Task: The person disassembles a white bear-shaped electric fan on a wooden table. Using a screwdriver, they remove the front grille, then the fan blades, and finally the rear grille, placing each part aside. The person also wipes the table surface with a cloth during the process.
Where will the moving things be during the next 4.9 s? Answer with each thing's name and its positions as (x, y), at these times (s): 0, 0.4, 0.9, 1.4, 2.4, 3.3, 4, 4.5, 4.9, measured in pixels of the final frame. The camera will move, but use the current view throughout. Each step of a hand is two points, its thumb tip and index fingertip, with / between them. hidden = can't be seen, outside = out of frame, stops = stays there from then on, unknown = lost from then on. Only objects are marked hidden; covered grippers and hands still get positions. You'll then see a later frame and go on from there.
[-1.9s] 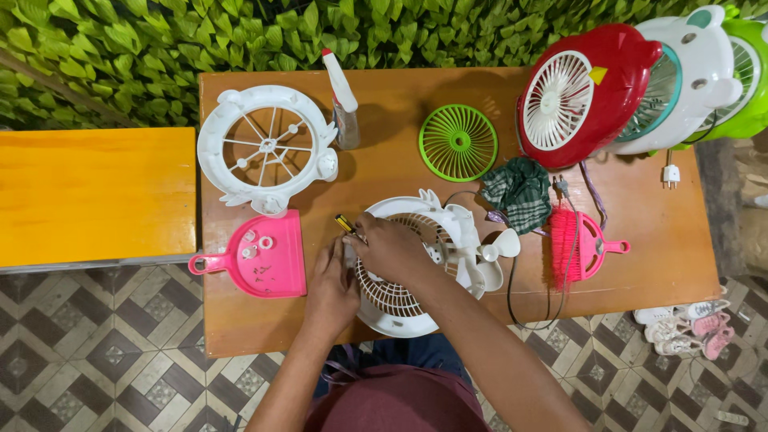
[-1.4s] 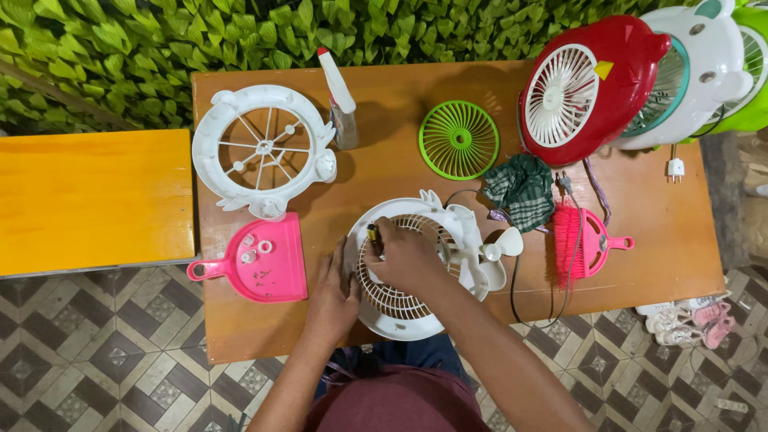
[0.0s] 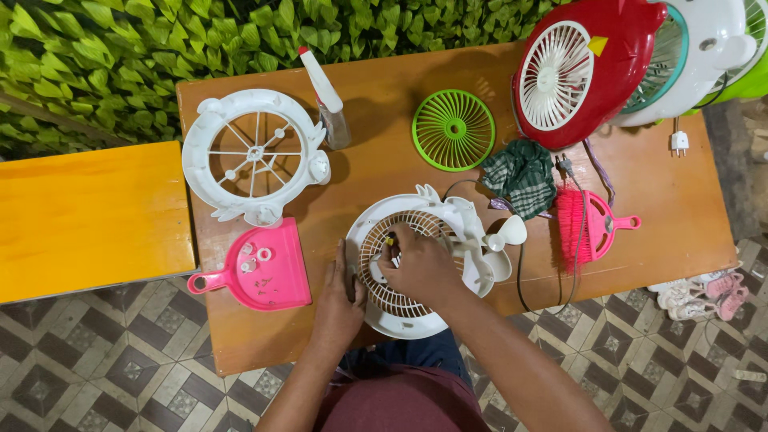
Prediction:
yellow and black screwdriver: (392, 247) (402, 252) (405, 266) hidden hidden hidden hidden hidden (422, 286)
left hand: (358, 283)/(337, 240) (357, 283)/(334, 239) (355, 289)/(332, 239) (353, 277)/(332, 238) (343, 267)/(343, 266) (349, 262)/(348, 272) (345, 257)/(349, 269) (355, 265)/(352, 275) (361, 277)/(358, 275)
right hand: (383, 251)/(395, 231) (396, 257)/(406, 246) (403, 267)/(411, 259) (398, 277)/(388, 258) (397, 272)/(392, 254) (390, 276)/(384, 255) (392, 274)/(385, 249) (391, 272)/(378, 250) (410, 288)/(418, 282)

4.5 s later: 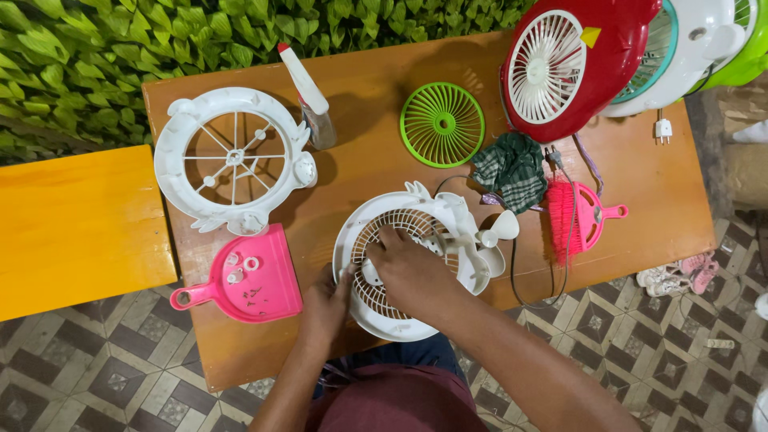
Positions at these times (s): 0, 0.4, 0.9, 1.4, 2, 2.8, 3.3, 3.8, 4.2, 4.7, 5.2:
yellow and black screwdriver: hidden (422, 290) (420, 296) (409, 298) hidden hidden hidden hidden hidden hidden hidden
left hand: (352, 270)/(348, 279) (357, 282)/(354, 279) (358, 283)/(353, 282) (358, 281)/(351, 283) (340, 253)/(337, 266) (338, 254)/(335, 268) (344, 248)/(336, 257) stops
right hand: (392, 277)/(377, 256) (410, 292)/(418, 285) (410, 298)/(417, 289) (401, 301)/(413, 292) (388, 305)/(382, 287) (382, 294)/(396, 292) (414, 317)/(412, 306) (387, 313)/(406, 311) (390, 316)/(421, 309) stops

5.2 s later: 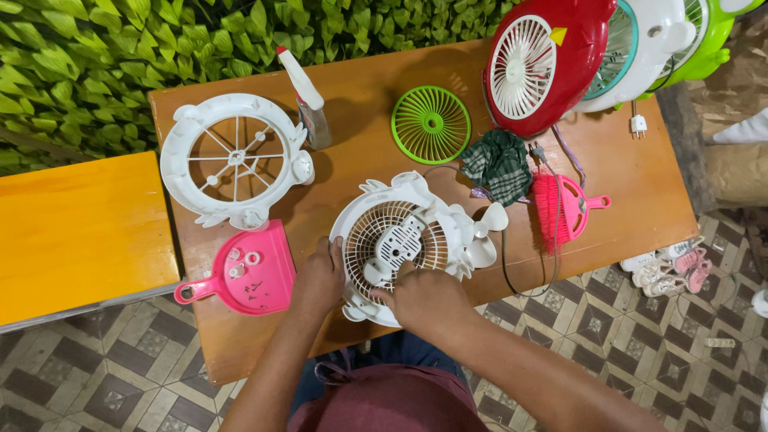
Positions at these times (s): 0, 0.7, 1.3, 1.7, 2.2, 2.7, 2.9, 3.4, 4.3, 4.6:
white fan housing with rear grille: (397, 248) (398, 249) (399, 249) (399, 249) (397, 250) (397, 249) (398, 249) (400, 251) (408, 264) (409, 266)
yellow and black screwdriver: hidden hidden hidden hidden hidden hidden hidden (496, 228) (461, 261) (458, 280)
left hand: (338, 240)/(332, 251) (340, 241)/(332, 252) (340, 243)/(332, 253) (340, 243)/(332, 252) (337, 243)/(330, 252) (338, 242)/(331, 253) (338, 242)/(330, 253) (388, 269)/(367, 231) (407, 284)/(397, 245) (399, 282)/(396, 245)
right hand: (385, 300)/(419, 295) (410, 300)/(399, 283) (387, 298)/(397, 284) (381, 303)/(407, 289) (391, 291)/(404, 287) (390, 294)/(380, 273) (384, 293)/(397, 281) (494, 217)/(490, 221) (453, 262)/(455, 257) (447, 281)/(451, 270)

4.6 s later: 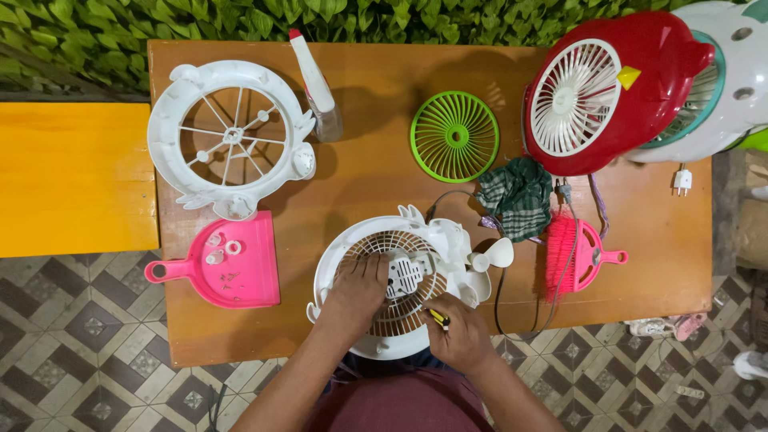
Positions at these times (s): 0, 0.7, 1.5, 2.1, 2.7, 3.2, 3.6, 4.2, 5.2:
yellow and black screwdriver: (436, 316) (428, 315) (416, 304) hidden hidden hidden hidden hidden hidden
left hand: (375, 296)/(381, 258) (375, 287)/(380, 255) (383, 292)/(383, 250) (389, 326)/(403, 285) (402, 317)/(408, 293) (309, 299)/(319, 305) (312, 297)/(324, 305) (314, 292)/(328, 299) (321, 301)/(308, 284)
right hand: (423, 312)/(431, 303) (415, 313)/(424, 304) (411, 310)/(422, 296) (419, 330)/(420, 305) (420, 326)/(433, 314) (418, 338)/(420, 318) (421, 335)/(422, 334) (431, 327)/(433, 321) (433, 326)/(426, 306)

